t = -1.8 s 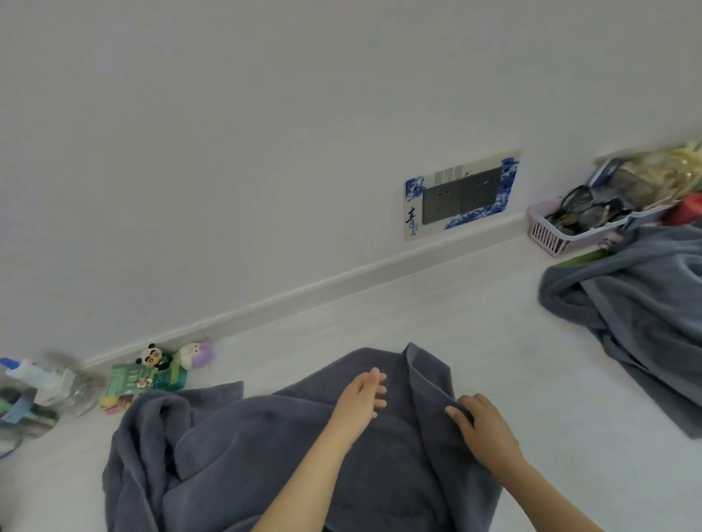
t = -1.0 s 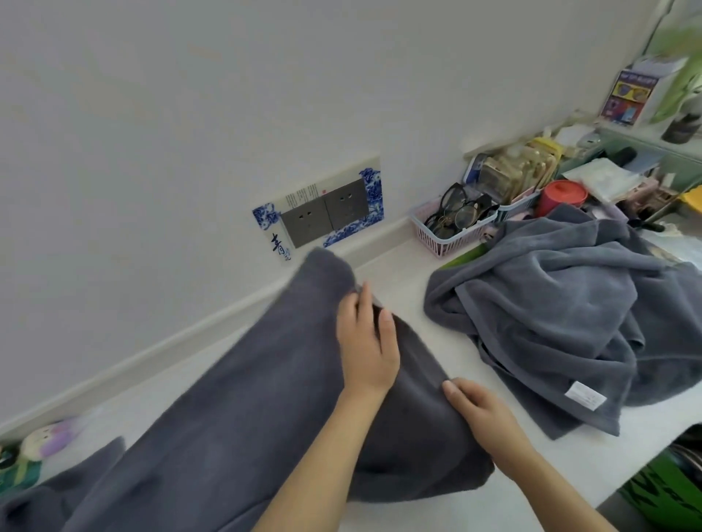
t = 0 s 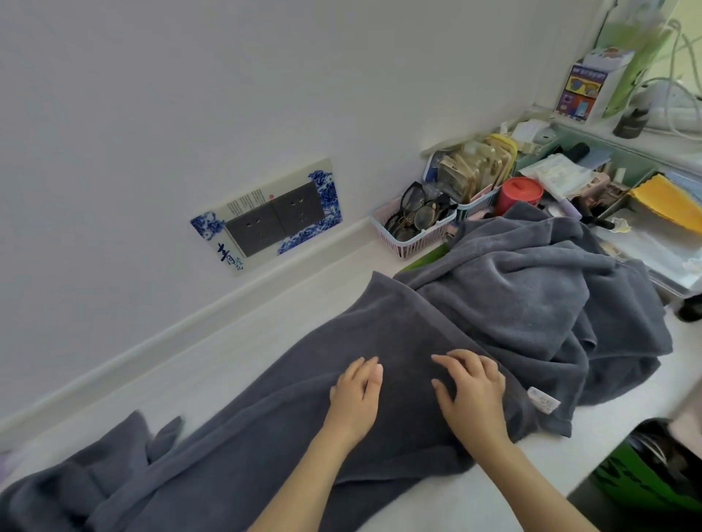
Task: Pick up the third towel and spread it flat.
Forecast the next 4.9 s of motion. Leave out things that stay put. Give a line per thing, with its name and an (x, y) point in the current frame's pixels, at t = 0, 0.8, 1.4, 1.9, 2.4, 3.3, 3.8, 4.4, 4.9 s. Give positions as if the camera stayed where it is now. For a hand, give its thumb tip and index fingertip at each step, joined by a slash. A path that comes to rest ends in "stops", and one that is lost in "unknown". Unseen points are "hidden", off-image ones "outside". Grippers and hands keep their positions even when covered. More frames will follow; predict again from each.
grey towel: (280, 433) (279, 447) (268, 478) (252, 490) (227, 505) outside outside outside outside
left hand: (376, 366)/(379, 357) (299, 458)/(312, 453) (173, 524)/(189, 496) outside outside/(18, 518) outside outside outside outside
right hand: (435, 383)/(435, 359) (355, 488)/(385, 408) (281, 526)/(311, 444) outside/(208, 502) (177, 531)/(227, 493) outside/(56, 526) outside outside outside

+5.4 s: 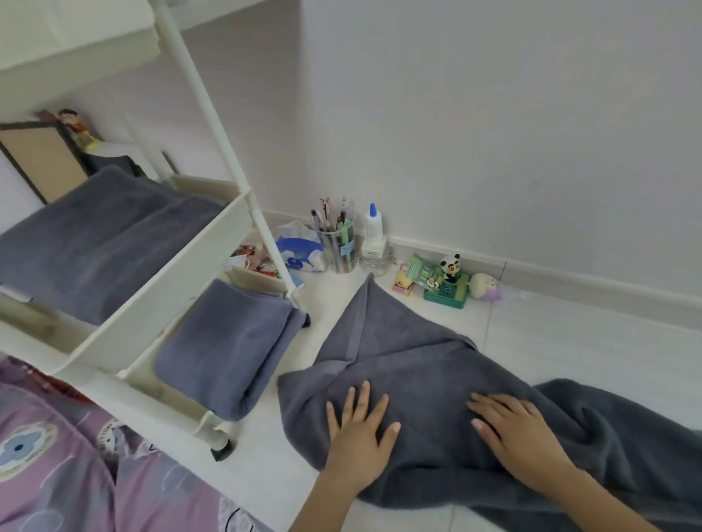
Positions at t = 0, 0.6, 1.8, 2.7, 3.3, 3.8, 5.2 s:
grey towel: (516, 428) (575, 482) (619, 508) (635, 514) outside (680, 513) outside
left hand: (399, 422)/(385, 387) (451, 443)/(432, 413) (589, 434)/(577, 414) (628, 459)/(581, 408) outside outside/(692, 472) outside
right hand: (476, 409)/(471, 413) (577, 500)/(560, 504) outside outside outside outside outside

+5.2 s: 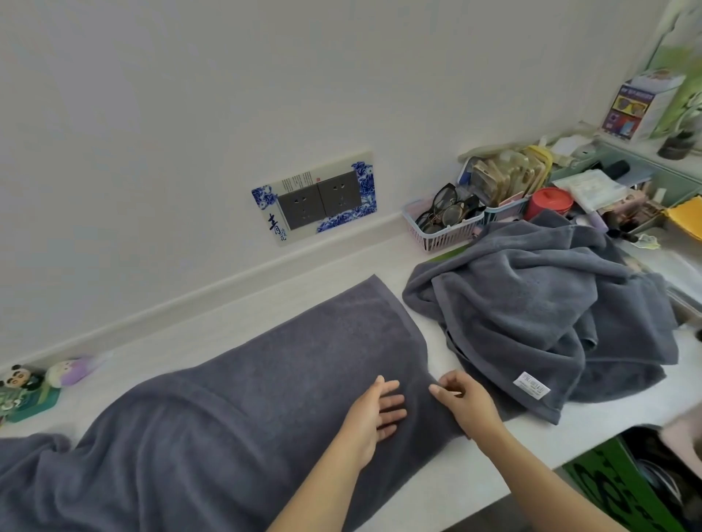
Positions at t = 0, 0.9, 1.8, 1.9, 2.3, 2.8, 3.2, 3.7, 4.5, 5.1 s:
grey towel: (236, 422) (135, 486) (209, 436) (240, 412) (358, 360) (297, 390) (185, 447) (216, 425) (185, 461) (118, 475)
left hand: (383, 379)/(402, 386) (293, 409)/(301, 410) (367, 319)/(378, 339) (405, 296)/(412, 327) (485, 270)/(510, 291) (318, 352)/(343, 363) (81, 470)/(128, 461) (75, 518)/(89, 499) outside outside
right hand: (430, 387)/(439, 391) (317, 323)/(329, 339) (412, 233)/(403, 238) (449, 212)/(437, 218) (502, 166)/(489, 170) (326, 233)/(317, 235) (121, 323)/(116, 327) (140, 396)/(159, 398) (134, 408)/(147, 409) (50, 374)/(60, 387)

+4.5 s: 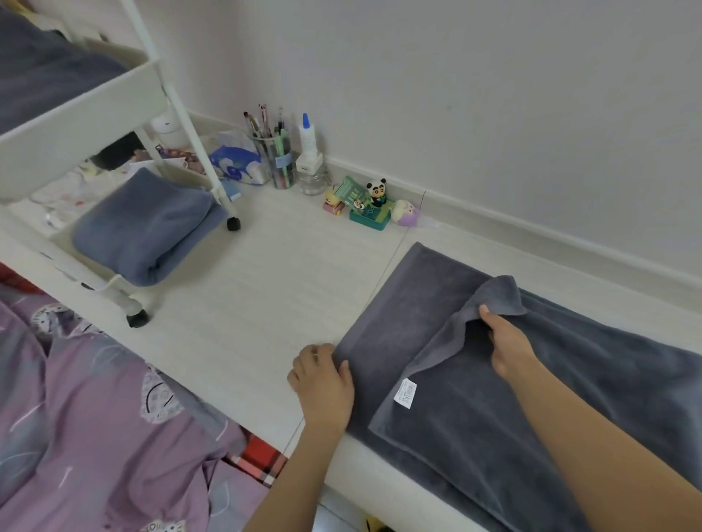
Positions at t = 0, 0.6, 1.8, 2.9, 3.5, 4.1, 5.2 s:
grey towel: (510, 400) (503, 380) (454, 358) (499, 380) (502, 391) (512, 397) (513, 402)
left hand: (344, 361)/(335, 357) (384, 346)/(387, 368) (336, 342)/(330, 351) (437, 322)/(413, 296) (447, 338)/(420, 304) (441, 353)/(427, 325) (464, 366)/(453, 334)
right hand: (476, 305)/(472, 310) (481, 233)/(470, 248) (439, 248)/(444, 251) (557, 380)/(559, 362) (523, 396)/(535, 401) (508, 417)/(501, 394) (538, 377)/(538, 349)

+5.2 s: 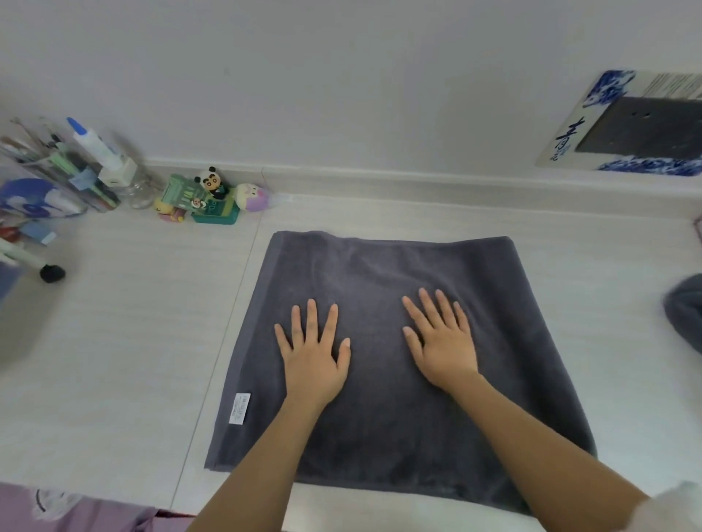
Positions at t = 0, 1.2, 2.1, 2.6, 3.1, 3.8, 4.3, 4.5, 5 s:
grey towel: (395, 356) (400, 358) (413, 364) (415, 347) (425, 350) (437, 345) (408, 375) (407, 371) (419, 380)
left hand: (343, 339)/(330, 309) (437, 291)/(424, 258) (441, 293)/(420, 261) (495, 316)/(473, 287) (500, 337)/(482, 307) (418, 350)/(389, 318) (366, 380)/(355, 342) (355, 385)/(342, 351) (365, 465)/(359, 399)
right hand: (407, 326)/(408, 296) (525, 292)/(542, 282) (559, 278)/(558, 286) (550, 274)/(571, 252) (532, 353)/(529, 327) (543, 339)/(536, 308) (452, 409)/(471, 358) (447, 381)/(461, 322) (461, 484)/(465, 398)

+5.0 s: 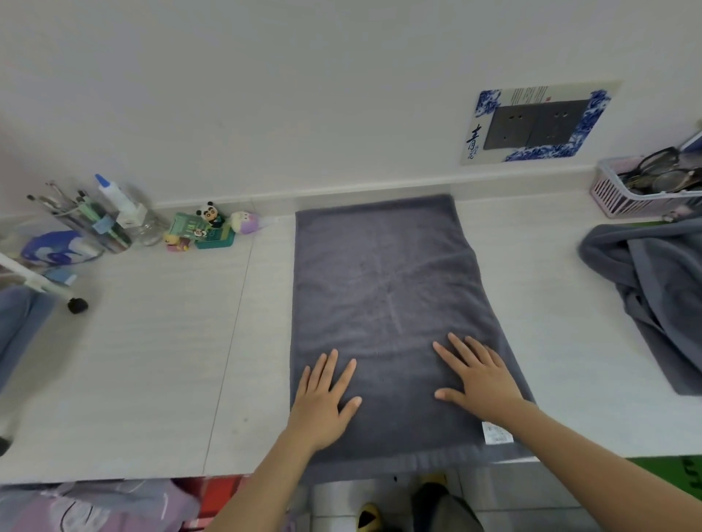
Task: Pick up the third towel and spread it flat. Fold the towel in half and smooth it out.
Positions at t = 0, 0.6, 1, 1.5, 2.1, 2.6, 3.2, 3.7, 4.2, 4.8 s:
grey towel: (395, 324) (396, 325) (391, 322) (392, 325) (392, 356) (396, 324) (394, 318) (391, 313) (388, 319) (387, 321)
left hand: (362, 394)/(352, 354) (373, 444)/(378, 423) (382, 446)/(381, 428) (382, 434)/(378, 432) (362, 382)/(346, 401) (355, 326)/(337, 334) (338, 312)/(331, 317) (389, 353)/(389, 326) (345, 354)/(338, 338) (348, 394)/(353, 385)
right hand: (436, 386)/(435, 338) (440, 452)/(431, 434) (432, 434)/(435, 430) (430, 416)/(436, 424) (425, 390)/(434, 397) (420, 332)/(435, 331) (426, 309)/(441, 309) (400, 338)/(398, 326) (445, 336)/(450, 327) (419, 396)/(419, 395)

